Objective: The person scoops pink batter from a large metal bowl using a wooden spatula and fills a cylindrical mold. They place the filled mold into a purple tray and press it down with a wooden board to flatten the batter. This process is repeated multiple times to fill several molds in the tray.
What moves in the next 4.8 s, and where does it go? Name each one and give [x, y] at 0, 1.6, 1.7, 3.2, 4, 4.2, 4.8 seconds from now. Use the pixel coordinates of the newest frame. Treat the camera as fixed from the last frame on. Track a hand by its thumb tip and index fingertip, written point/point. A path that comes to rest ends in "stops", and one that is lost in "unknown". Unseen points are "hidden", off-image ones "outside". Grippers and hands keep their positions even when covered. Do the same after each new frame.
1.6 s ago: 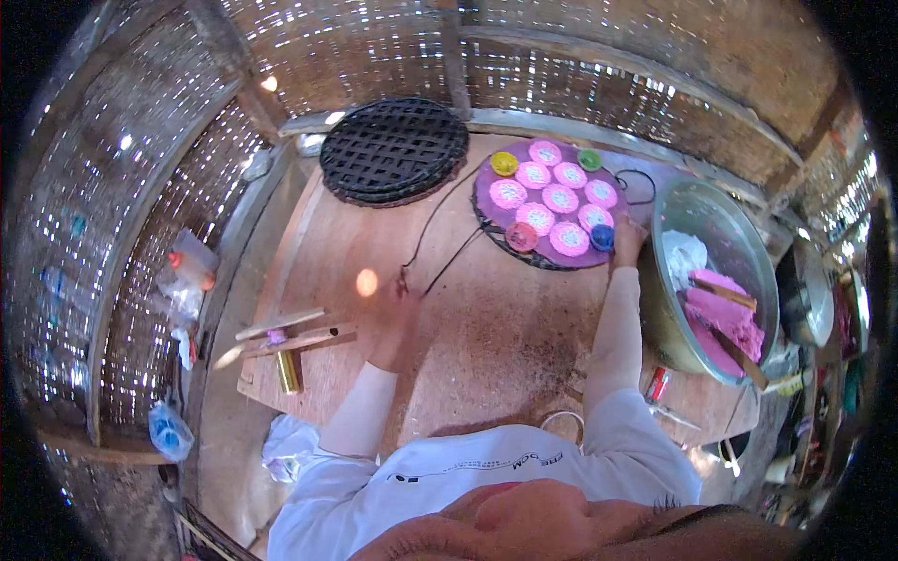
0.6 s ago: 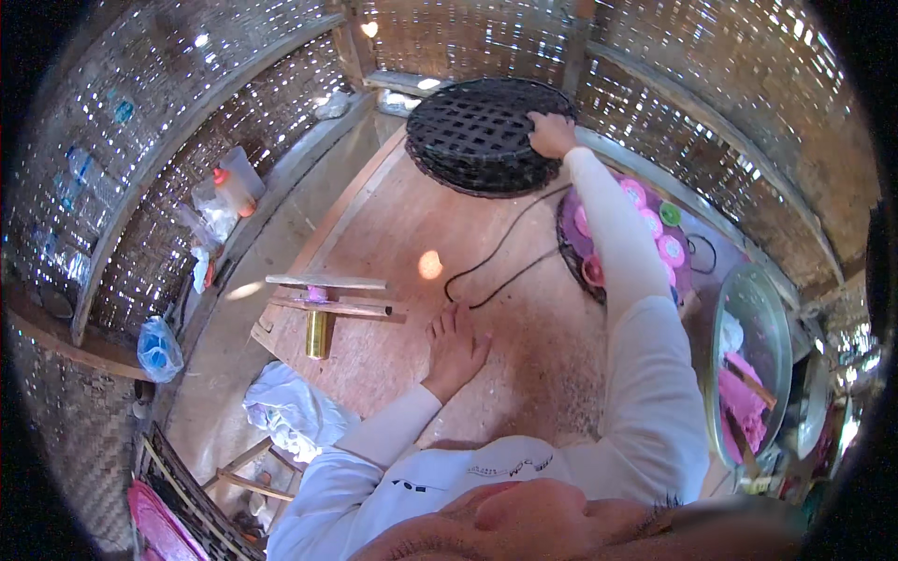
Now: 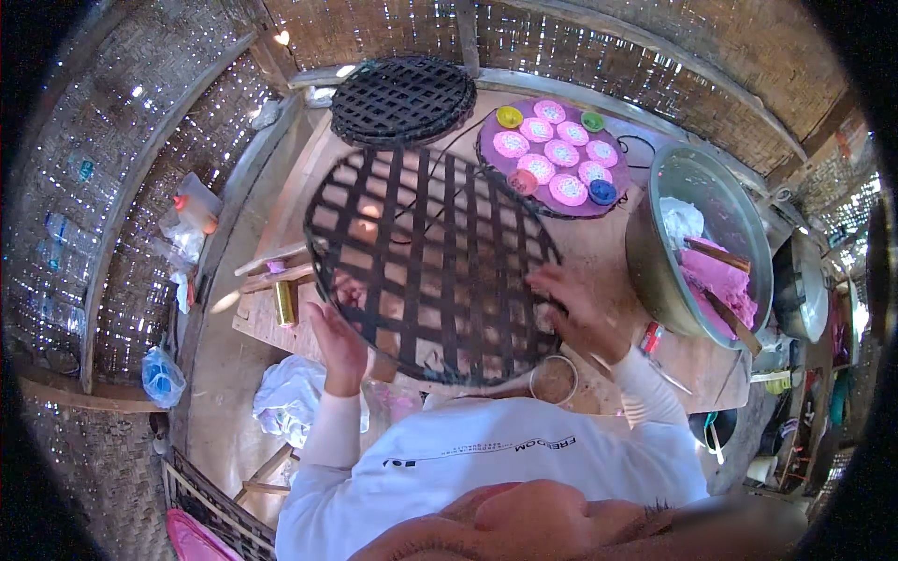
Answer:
round black woven lattice tray: [435, 264] [463, 317] stops
round purple mesh mat: hidden outside outside [334, 364] [468, 313] stops
white ring mold: [554, 379] [554, 379] [554, 379] [554, 379] [554, 379] [554, 379] [579, 400]
left hand: [311, 299]/[335, 278] outside outside [320, 489]/[322, 462] [401, 375]/[387, 375] [336, 356]/[320, 349] [298, 284]/[276, 278]
right hand: [543, 310]/[532, 280] [219, 541]/[217, 533] [209, 540]/[207, 532] [355, 251]/[357, 228] [527, 243]/[532, 224] [565, 355]/[562, 340] [584, 423]/[583, 414]

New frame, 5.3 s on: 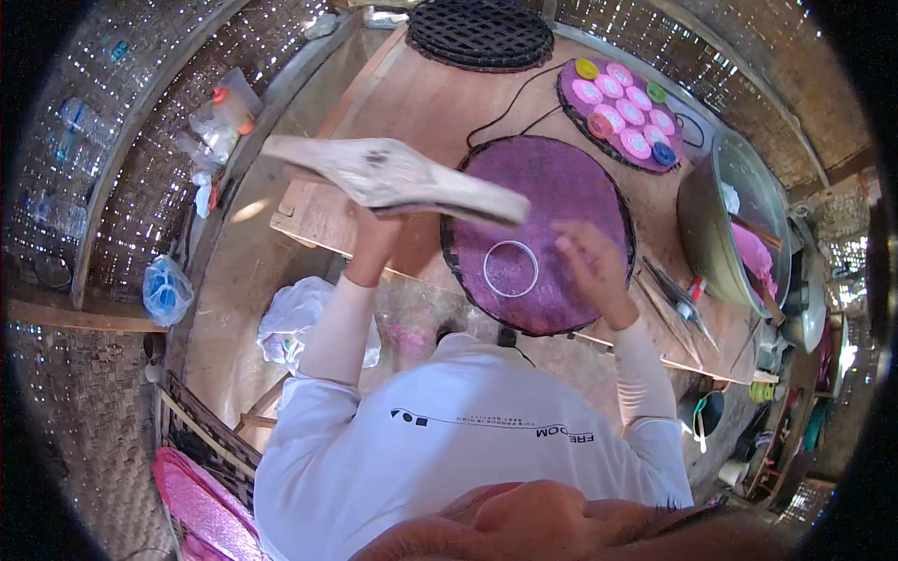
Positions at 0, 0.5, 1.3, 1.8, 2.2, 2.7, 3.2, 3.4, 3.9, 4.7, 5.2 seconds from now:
white ring mold: [511, 268] [511, 268] [511, 268] [511, 268] [511, 268] [511, 268] [505, 266] [506, 266] [549, 266] [546, 280] [545, 288]
wooden press handle with brass cylinder: [382, 201] [510, 222] [501, 247] [526, 256] [497, 255] [539, 241] [428, 223] [405, 231] [398, 228] [549, 270] [626, 296]
wooden press handle with white plunger: [384, 173] [552, 197] [521, 237] [546, 240] [510, 237] [559, 227] [431, 184] [403, 192] [396, 192] [592, 285] [736, 354]
left hand: [407, 193]/[397, 173] [462, 158]/[481, 110] [416, 154]/[427, 179] [442, 165]/[450, 189] [401, 166]/[411, 190] [419, 159]/[483, 146] [471, 216]/[455, 190] [442, 221]/[427, 196] [432, 217]/[421, 199] [580, 255]/[588, 235] [617, 312]/[628, 285]
right hand: [560, 248]/[558, 227] [587, 262]/[568, 270] [553, 256]/[568, 294] [580, 260]/[603, 286] [539, 264]/[572, 281] [584, 256]/[590, 267] [509, 297]/[515, 237] [505, 299]/[514, 238] [538, 301]/[574, 229] [690, 156]/[673, 145] [724, 345]/[741, 338]

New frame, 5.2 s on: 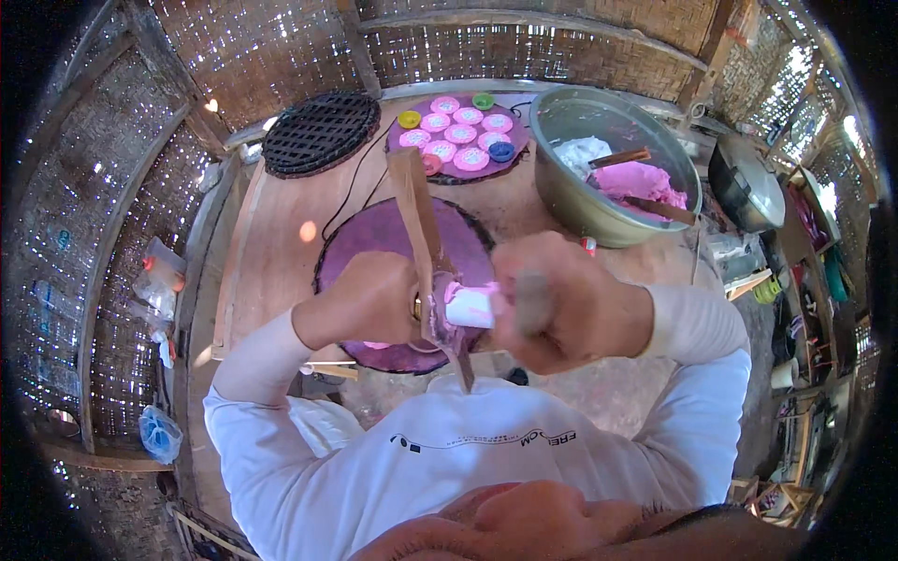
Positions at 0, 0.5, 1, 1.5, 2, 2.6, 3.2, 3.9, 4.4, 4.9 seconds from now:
wooden press handle with brass cylinder: [436, 304] [624, 195] [497, 178] [484, 174] [502, 146] [484, 149] [525, 169] [476, 122] [450, 113] [407, 113]
wooden press handle with white plunger: [528, 300] [674, 127] [513, 96] [492, 113] [508, 109] [500, 106] [491, 133] [435, 104] [435, 99] [510, 153]
wooden-handled spatula: [658, 209] [658, 209] [655, 202] [634, 182] [659, 153] [677, 209] [652, 183] [620, 154] [605, 198] [685, 193]
left hand: [436, 321]/[436, 293] [643, 192]/[636, 163] [502, 108]/[481, 99] [482, 127]/[466, 115] [503, 119]/[484, 107] [500, 128]/[467, 106] [539, 170]/[526, 155] [470, 114]/[448, 99] [406, 103]/[418, 96] [449, 121]/[429, 97]
right hand: [502, 299]/[498, 283] [739, 106]/[732, 103] [667, 218]/[656, 204] [637, 189]/[630, 184] [652, 165]/[646, 166] [675, 214]/[663, 216] [670, 194]/[652, 189] [636, 198]/[630, 166] [629, 224]/[619, 204] [674, 182]/[676, 188]

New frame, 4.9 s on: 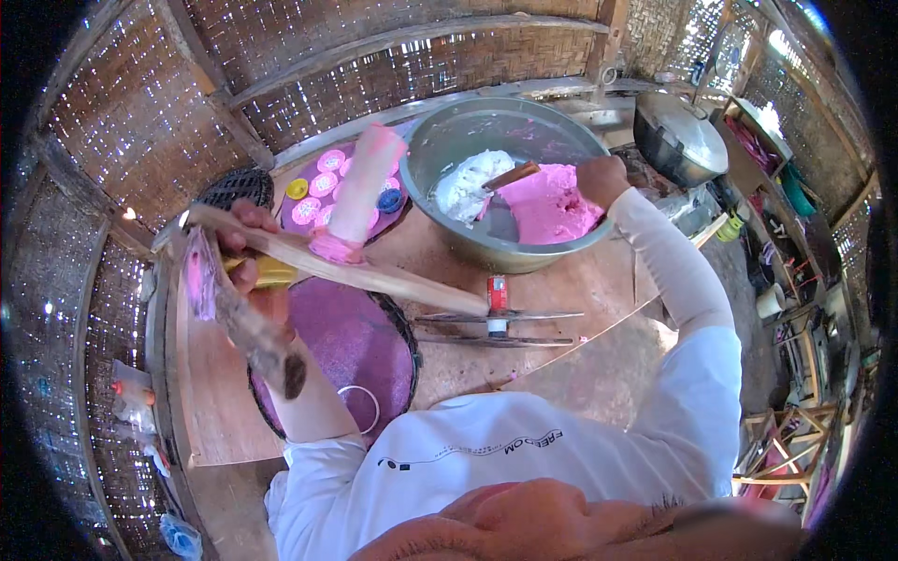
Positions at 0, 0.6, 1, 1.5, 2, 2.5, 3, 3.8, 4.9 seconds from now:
round black woven lattice tray: [337, 359] [337, 359] [337, 359] [337, 359] [337, 359] [337, 359] [322, 362] stops
round purple mesh mat: [337, 358] [337, 358] [337, 358] [337, 358] [337, 358] [337, 358] [319, 361] stops
wooden press handle with brass cylinder: [213, 278] [236, 294] [287, 376] [322, 394] [326, 381] [349, 293] [352, 286] [259, 420] [286, 405]
wooden press handle with white plunger: [333, 266] [422, 310] [366, 289] [324, 343] [345, 346] [388, 262] [387, 258] [251, 384] [279, 380]
left hand: [253, 267]/[231, 244] [249, 287]/[248, 274] [313, 369]/[280, 353] [335, 401]/[317, 386] [330, 387]/[316, 380] [353, 458]/[355, 461] [295, 437]/[292, 443] [171, 433]/[164, 386] [210, 413]/[217, 411]
right hand: [583, 178]/[587, 182] [438, 256]/[372, 296] [350, 299]/[332, 268] [329, 377]/[291, 305] [373, 389]/[355, 376] [409, 340]/[385, 324] [414, 333]/[393, 318] [288, 353]/[315, 374] [305, 364]/[343, 360]

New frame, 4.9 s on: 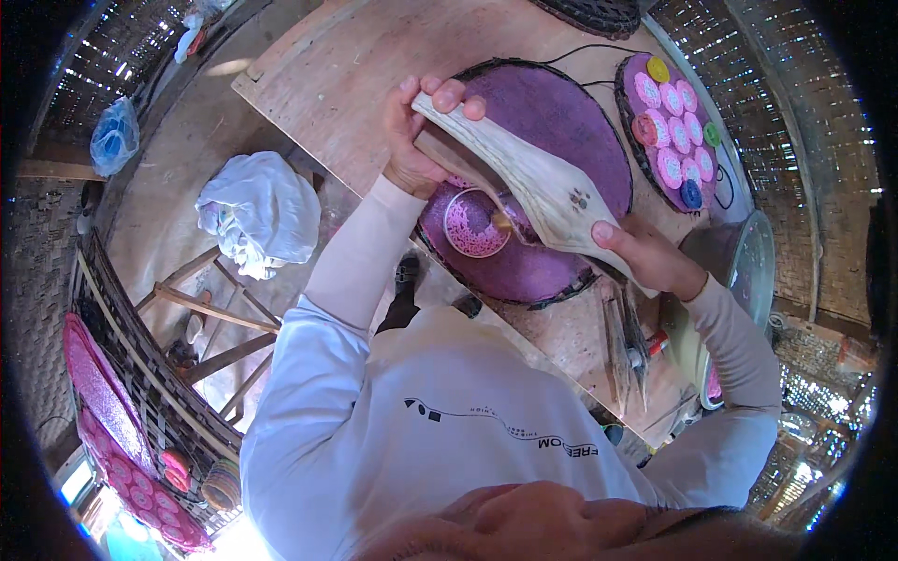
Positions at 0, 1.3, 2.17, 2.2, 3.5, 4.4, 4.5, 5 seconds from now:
white ring mold: [477, 223] [477, 223] [476, 221] [476, 221] [537, 241] [534, 259] stops
wooden press handle with brass cylinder: [516, 216] [424, 183] [369, 177] [368, 177] [378, 174] [571, 269] [557, 263] [553, 270]
wooden press handle with white plunger: [554, 196] [456, 117] [390, 114] [390, 114] [393, 115] [613, 254] [594, 249] [582, 252]
left hand: [403, 80]/[421, 93] [485, 178]/[470, 132] [425, 168]/[404, 129] [425, 168]/[404, 129] [442, 175]/[418, 131] [491, 73]/[543, 100] [487, 84]/[507, 115] [489, 108]/[486, 141]
right hand: [592, 228]/[582, 249] [521, 247]/[528, 211] [505, 246]/[513, 217] [506, 246]/[513, 216] [510, 271]/[563, 200] [622, 287]/[593, 310] [604, 282]/[588, 305] [600, 284]/[603, 308]

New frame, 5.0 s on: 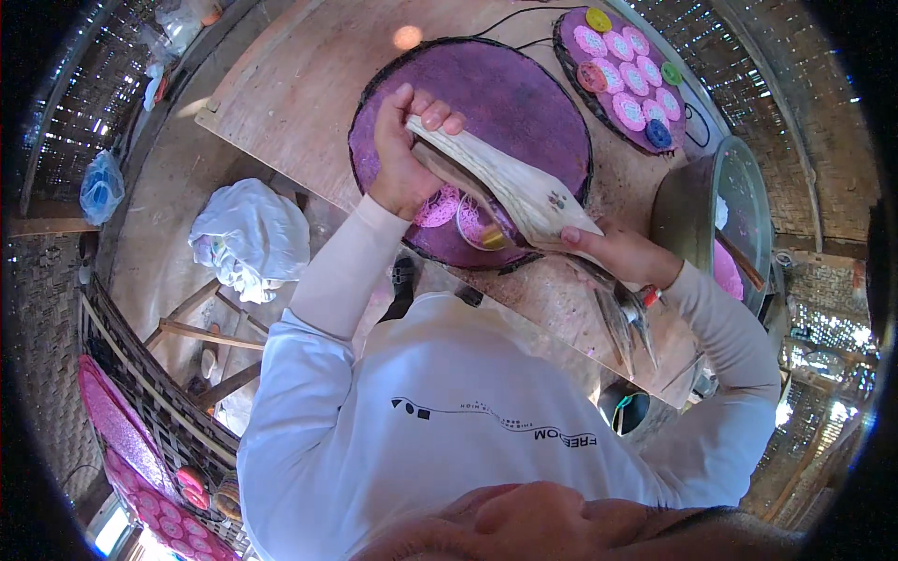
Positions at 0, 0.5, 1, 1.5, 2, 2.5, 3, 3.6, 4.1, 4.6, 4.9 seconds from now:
round black woven lattice tray: [471, 156] [471, 156] [471, 156] [471, 156] [471, 156] [471, 156] [479, 157] [490, 170] [498, 174] stops
round purple mesh mat: [471, 154] [471, 154] [471, 154] [471, 154] [471, 154] [471, 154] [475, 153] [493, 164] [502, 170] stops
white ring mold: [488, 219] [488, 219] [488, 219] [490, 218] [494, 222] [551, 194] [469, 229] stops
wooden press handle with brass cylinder: [507, 224] [483, 207] [528, 214] [403, 168] [374, 165] [331, 173] [281, 181] [267, 122] [375, 148] [601, 221] [599, 265]
wooden press handle with white plunger: [533, 201] [505, 181] [559, 191] [418, 118] [373, 115] [321, 135] [257, 158] [246, 91] [391, 103] [651, 268] [740, 326]
left hand: [406, 84]/[409, 113] [368, 70]/[375, 104] [409, 113]/[470, 87] [461, 168]/[450, 135] [418, 169]/[411, 142] [359, 154]/[356, 155] [307, 167]/[301, 163] [300, 110]/[293, 105] [428, 137]/[428, 98] [590, 239]/[628, 211] [579, 274]/[608, 257]
right hand: [563, 231]/[580, 260] [534, 224]/[565, 241] [586, 237]/[608, 271] [492, 246]/[503, 181] [491, 252]/[509, 172] [542, 196]/[581, 141] [590, 130]/[578, 140] [563, 256]/[546, 240] [605, 259]/[603, 253] [765, 154]/[746, 128] [733, 302]/[799, 242]

